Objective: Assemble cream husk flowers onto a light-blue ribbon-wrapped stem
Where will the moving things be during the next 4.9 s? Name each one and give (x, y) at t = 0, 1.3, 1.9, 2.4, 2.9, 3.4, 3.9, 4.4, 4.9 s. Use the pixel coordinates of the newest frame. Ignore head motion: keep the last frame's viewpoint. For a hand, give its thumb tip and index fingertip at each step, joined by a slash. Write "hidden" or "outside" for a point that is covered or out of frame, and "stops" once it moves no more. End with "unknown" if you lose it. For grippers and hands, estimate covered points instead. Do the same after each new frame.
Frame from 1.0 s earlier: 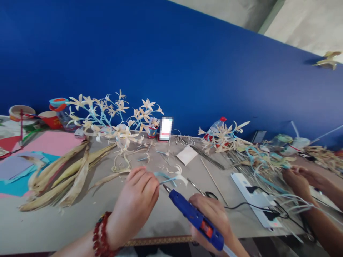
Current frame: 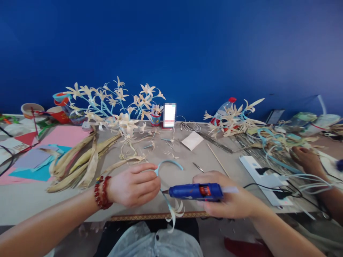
blue hot glue gun: (196, 192) (196, 195) (198, 192) (198, 192) (198, 190) (213, 151) (200, 152) stops
cream husk flower on stem with trailing light-blue ribbon: (168, 202) (169, 202) (168, 202) (168, 201) (167, 201) (162, 166) (170, 159) (177, 167) (177, 167)
left hand: (157, 190)/(160, 190) (157, 191)/(159, 192) (156, 191)/(159, 191) (154, 191)/(158, 192) (153, 190)/(158, 192) (152, 172)/(152, 173) (166, 170)/(163, 171) (176, 179)/(170, 178) (174, 175)/(169, 178)
right hand: (200, 207)/(204, 202) (201, 204)/(207, 202) (202, 203)/(208, 202) (205, 202)/(209, 204) (206, 201)/(201, 196) (209, 155)/(211, 152) (202, 157)/(203, 152) (177, 175)/(176, 170) (174, 176)/(176, 168)

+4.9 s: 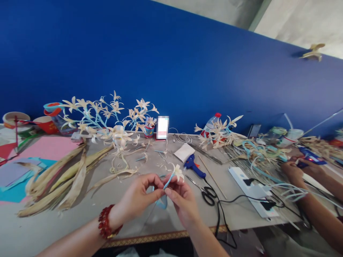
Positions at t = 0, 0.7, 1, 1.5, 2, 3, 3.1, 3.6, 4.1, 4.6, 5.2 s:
cream husk flower on stem with trailing light-blue ribbon: (169, 181) (168, 180) (167, 180) (166, 179) (166, 180) (171, 184) (171, 185) (160, 169) (154, 174) stops
left hand: (166, 189)/(161, 192) (163, 188)/(161, 191) (163, 188)/(159, 192) (163, 188)/(160, 191) (160, 188)/(158, 191) (158, 185)/(162, 189) (159, 187)/(163, 191) (149, 179)/(148, 180) (151, 185)/(148, 186) (150, 186)/(147, 186) (150, 187)/(147, 188)
right hand: (167, 190)/(168, 182) (166, 188)/(167, 183) (164, 187)/(167, 186) (166, 187)/(168, 176) (184, 180)/(185, 183) (174, 190)/(177, 194) (171, 191)/(176, 193) (184, 181)/(181, 182) (191, 180)/(191, 179) (196, 177)/(197, 189) (183, 182)/(185, 197)

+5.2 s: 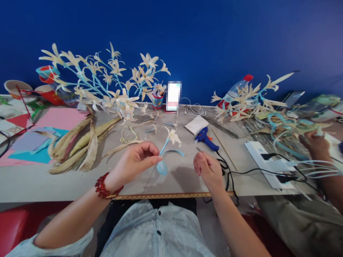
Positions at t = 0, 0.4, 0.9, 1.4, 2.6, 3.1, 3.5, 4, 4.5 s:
cream husk flower on stem with trailing light-blue ribbon: (165, 146) (170, 152) (177, 157) (176, 156) (170, 151) (168, 146) (163, 147) (164, 152) (160, 159)
left hand: (162, 159)/(158, 158) (166, 162)/(162, 163) (169, 164)/(168, 168) (173, 166)/(167, 168) (172, 159)/(169, 159) (171, 154)/(167, 155) (166, 155)/(162, 155) (165, 161)/(162, 161) (160, 169)/(157, 165)
right hand: (197, 154)/(198, 168) (189, 157)/(193, 165) (171, 165)/(173, 160) (178, 161)/(178, 161) (182, 157)/(178, 158) (168, 159)/(172, 159) (168, 158)/(170, 160) (171, 160)/(174, 164) (154, 132)/(151, 129)

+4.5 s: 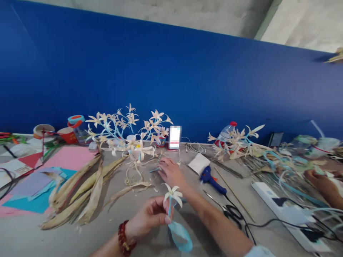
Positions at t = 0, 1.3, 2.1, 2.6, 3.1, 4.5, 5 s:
cream husk flower on stem with trailing light-blue ribbon: (170, 208) (169, 202) (164, 193) (166, 191) (167, 189) (168, 191) (168, 193)
small cream husk flower with short blue stem: (156, 170) (179, 201) (178, 187) (177, 186) (176, 185) (174, 186) (174, 188)
left hand: (171, 220)/(167, 215) (171, 208)/(168, 205) (168, 201)/(165, 202) (168, 200)/(163, 202) (169, 198)/(164, 200) (169, 198)/(167, 199) (170, 200)/(169, 200)
right hand: (160, 173)/(157, 169) (183, 209)/(180, 207) (173, 197)/(174, 195) (173, 196)/(175, 195) (174, 194)/(173, 194) (170, 195)/(174, 198) (170, 195)/(174, 200)

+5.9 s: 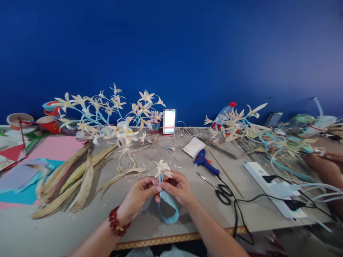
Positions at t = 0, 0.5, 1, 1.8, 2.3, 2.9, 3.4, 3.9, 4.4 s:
cream husk flower on stem with trailing light-blue ribbon: (160, 179) (158, 177) (156, 179) (157, 188) (158, 189) (158, 190) (159, 186) (162, 183) (158, 177)
small cream husk flower with short blue stem: (166, 173) (161, 169) (157, 171) (154, 178) (152, 181) hidden hidden hidden hidden
left hand: (162, 187)/(160, 188) (160, 183)/(160, 183) (159, 186)/(156, 185) (162, 195)/(159, 195) (163, 194)/(163, 188) (164, 194)/(162, 188) (163, 191)/(163, 185) (165, 186)/(165, 182) (162, 181)/(161, 181)
right hand: (163, 186)/(161, 184) (165, 181)/(162, 178) (160, 192)/(162, 186) (166, 199)/(164, 203) (170, 202)/(167, 198) (171, 202)/(168, 201) (173, 201)/(169, 198) (173, 201)/(170, 200) (208, 167)/(210, 158)

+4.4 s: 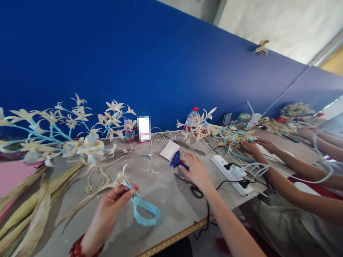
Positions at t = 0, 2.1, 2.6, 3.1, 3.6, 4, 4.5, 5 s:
blue hot glue gun: (178, 161) hidden hidden (169, 202) (167, 204) (167, 205) (166, 205) (180, 171)

